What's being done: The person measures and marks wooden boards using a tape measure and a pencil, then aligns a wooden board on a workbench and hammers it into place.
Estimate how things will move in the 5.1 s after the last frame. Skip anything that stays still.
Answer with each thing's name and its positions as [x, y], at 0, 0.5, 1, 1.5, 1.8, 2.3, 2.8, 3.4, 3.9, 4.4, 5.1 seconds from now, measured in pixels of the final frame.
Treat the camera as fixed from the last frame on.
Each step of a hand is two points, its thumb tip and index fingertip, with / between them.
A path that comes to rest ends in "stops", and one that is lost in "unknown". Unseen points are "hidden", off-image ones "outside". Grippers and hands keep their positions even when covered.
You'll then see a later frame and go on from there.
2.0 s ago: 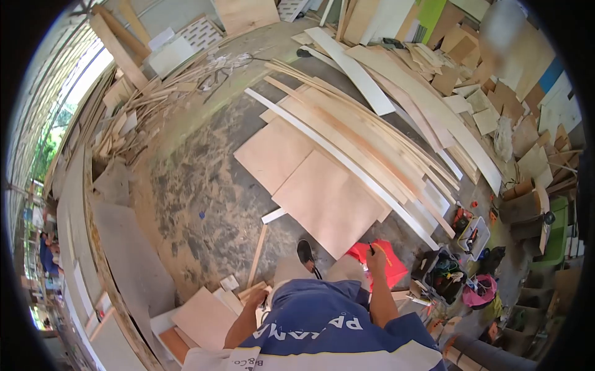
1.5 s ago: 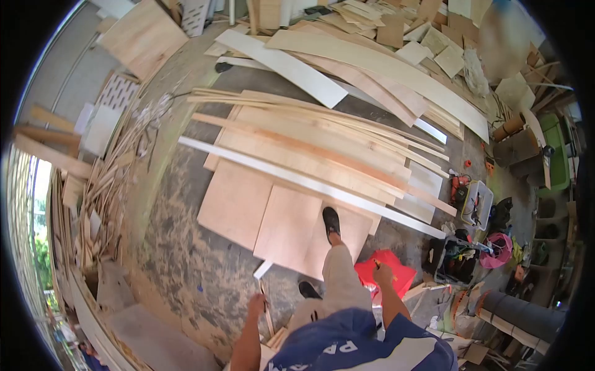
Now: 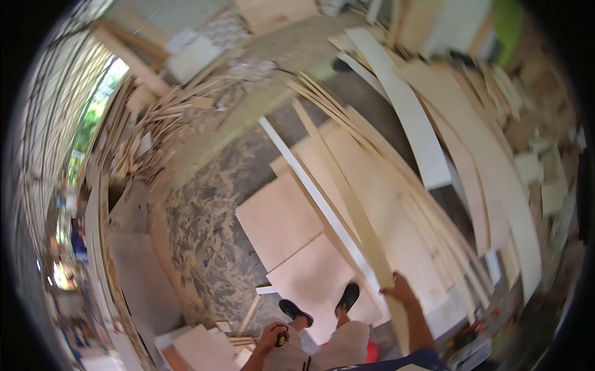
long pale plywood strip: [364, 230] [289, 205] [122, 161] [109, 199] [101, 201] [100, 209] [99, 209] [96, 218] [92, 223] stops
black and yellow tape measure: [281, 338] [239, 315] [165, 252] [127, 222] [115, 209] [108, 209] [109, 210] [99, 221] [94, 223] [92, 212] [87, 195]
dark marking pencil: hidden hidden hidden hidden hidden [110, 187] [110, 188] [96, 210] [91, 218] hidden hidden
left hand: [283, 328]/[286, 327] [234, 303]/[240, 300] [155, 235]/[165, 227] [120, 208]/[125, 206] [109, 201]/[113, 200] [104, 204]/[106, 202] [106, 208]/[108, 206] [97, 223]/[99, 221] [92, 225]/[93, 223] [94, 214]/[95, 213] [81, 242]/[82, 243]
right hand: [379, 293]/[390, 279] [345, 333]/[364, 309] [181, 280]/[199, 235] [139, 219]/[144, 205] [116, 196]/[122, 191] [112, 196]/[112, 187] [111, 193]/[111, 189] [98, 212]/[98, 207] [91, 220]/[92, 218] [89, 215]/[89, 213] [102, 190]/[105, 188]

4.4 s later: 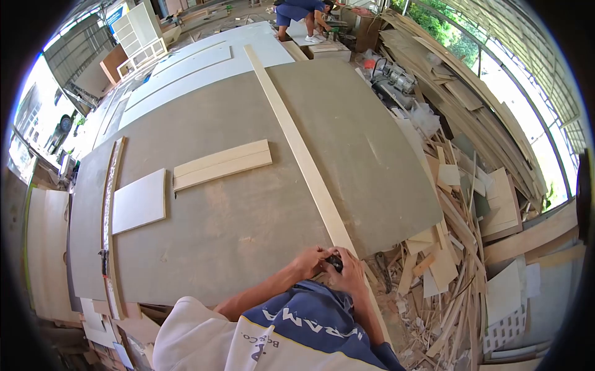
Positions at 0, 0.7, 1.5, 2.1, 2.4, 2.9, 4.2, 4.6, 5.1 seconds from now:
long pale plywood strip: [314, 181] [314, 181] [314, 181] [301, 157] [298, 148] [351, 254] stops
black and yellow tape measure: [334, 263] [380, 329] [358, 298] [348, 243] [322, 191] [313, 172] [316, 174] [357, 246] [385, 323]
dark marking pencil: hidden hidden hidden [351, 236] [329, 183] [320, 163] [320, 167] [360, 245] [388, 327]
left hand: [331, 248]/[332, 253] [252, 127]/[250, 130] [303, 169]/[308, 174] [319, 197]/[314, 179] [317, 196]/[308, 179] stops
right hand: [326, 264]/[333, 251] [377, 328]/[381, 318] [354, 302]/[361, 292] [344, 237]/[346, 233] [318, 180]/[316, 181] [311, 161]/[309, 167] [312, 164]/[315, 169] [352, 243]/[357, 239] [380, 324]/[386, 316]

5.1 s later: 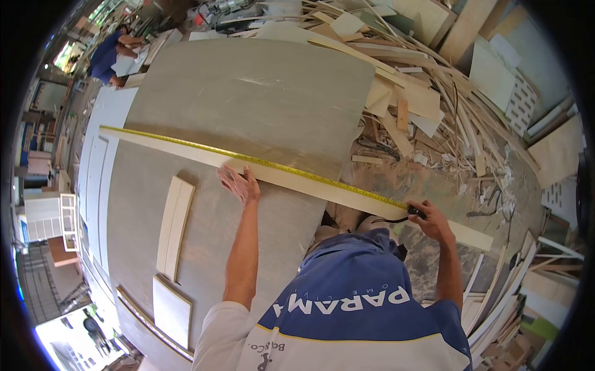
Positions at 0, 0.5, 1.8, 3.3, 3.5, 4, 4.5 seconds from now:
black and yellow tape measure: [416, 211] [439, 221] [457, 215] [451, 211] [446, 211] stops
dark marking pencil: [421, 213] [443, 223] [461, 216] hidden [478, 229] [456, 230] [441, 224]
left hand: [247, 166]/[226, 164] [399, 222]/[408, 197] [319, 192]/[325, 166] [439, 206]/[450, 203] [437, 206]/[447, 204] [434, 206]/[445, 205] [435, 207]/[441, 205]
right hand: [411, 217]/[411, 203] [435, 228]/[436, 214] [455, 220]/[455, 208] [450, 212]/[458, 204] [471, 216]/[469, 210] [449, 221]/[443, 222] [433, 218]/[438, 211]

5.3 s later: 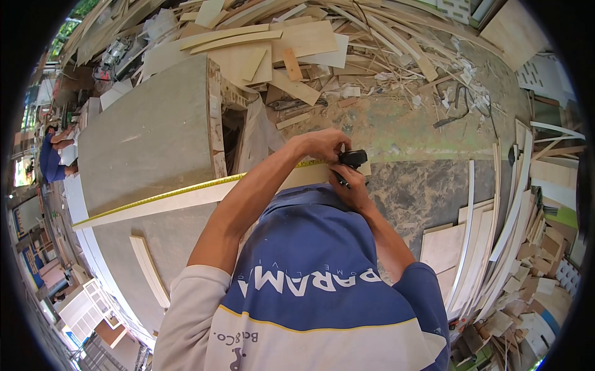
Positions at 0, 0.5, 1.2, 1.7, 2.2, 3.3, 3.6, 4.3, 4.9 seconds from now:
black and yellow tape measure: [352, 159] [353, 158] [352, 158] [353, 158] [352, 158] [306, 173] [275, 186] [257, 192] [268, 189]
dark marking pencil: [342, 179] [341, 179] [341, 178] [341, 178] [343, 179] hidden hidden hidden [300, 191]
left hand: [334, 161]/[346, 153] [333, 161]/[345, 153] [334, 161]/[345, 153] [334, 161]/[346, 153] [334, 159]/[346, 153] [154, 202]/[155, 215] [127, 214]/[127, 210] [145, 183]/[151, 175] [265, 163]/[273, 167]
right hand: [332, 177]/[332, 167] [332, 176]/[332, 166] [332, 176]/[332, 167] [332, 176]/[333, 167] [335, 175]/[335, 168] [304, 179]/[296, 169] [278, 189]/[271, 181] [261, 194]/[257, 181] [287, 183]/[292, 169]

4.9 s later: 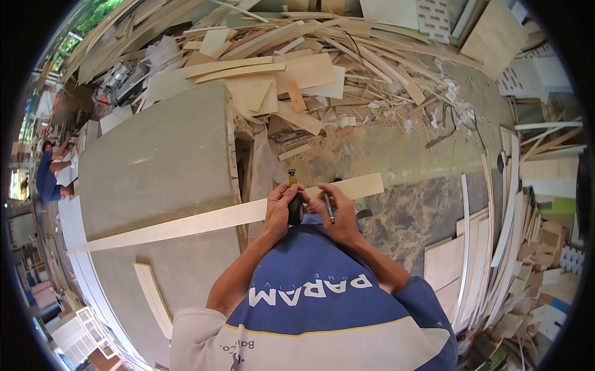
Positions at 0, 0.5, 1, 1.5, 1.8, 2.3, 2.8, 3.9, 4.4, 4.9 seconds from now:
black and yellow tape measure: [296, 208] [334, 199] [271, 204] [273, 202] [273, 200] [272, 199] [271, 198] [267, 200] stops
dark marking pencil: [329, 207] [356, 200] [392, 182] [391, 182] [391, 185] [390, 185] [390, 185] [387, 188] [396, 190] [383, 194]
left hand: [293, 184]/[300, 187] [342, 200]/[339, 202] [281, 202]/[275, 202] [281, 201]/[272, 202] [280, 199]/[272, 203] [280, 199]/[272, 201] [280, 198]/[273, 199] [276, 200]/[268, 205] stops
right hand: [317, 200]/[320, 188] [344, 195]/[345, 191] [375, 178]/[381, 178] [377, 174]/[382, 174] [379, 173]/[381, 174] [380, 174]/[381, 176] [380, 174]/[380, 177] [378, 176]/[378, 179] [389, 181]/[388, 179] [383, 196]/[377, 194]

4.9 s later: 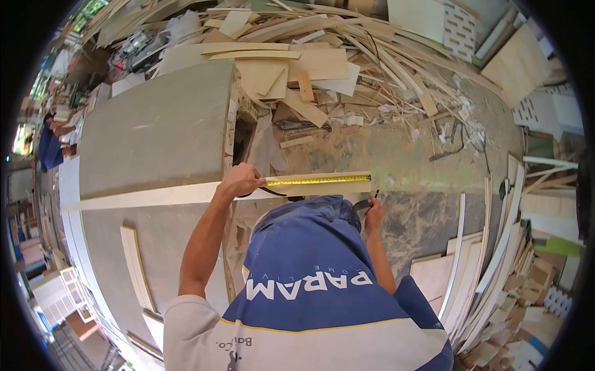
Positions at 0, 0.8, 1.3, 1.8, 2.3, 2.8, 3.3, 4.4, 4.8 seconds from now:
black and yellow tape measure: [253, 183] [275, 208] [316, 286] [326, 322] [304, 335] [300, 340] [336, 328] [284, 324] [296, 296]
pair of short plywood boards: [135, 267] [135, 267] [135, 267] [135, 267] [135, 267] [135, 267] [143, 270] [413, 200] [325, 94]
left hand: [263, 183]/[256, 184] [291, 196]/[284, 201] [313, 274]/[316, 272] [318, 320]/[320, 317] [294, 333]/[296, 329] [289, 339]/[293, 336] [326, 329]/[330, 325] [282, 318]/[286, 318] [287, 289]/[291, 287]
right hand: [375, 198]/[369, 195] [404, 219]/[400, 220] [395, 219]/[395, 221] [342, 243]/[345, 238] [283, 272]/[283, 268] [170, 293]/[160, 291] [149, 265]/[132, 263] [406, 192]/[416, 182] [322, 105]/[338, 84]

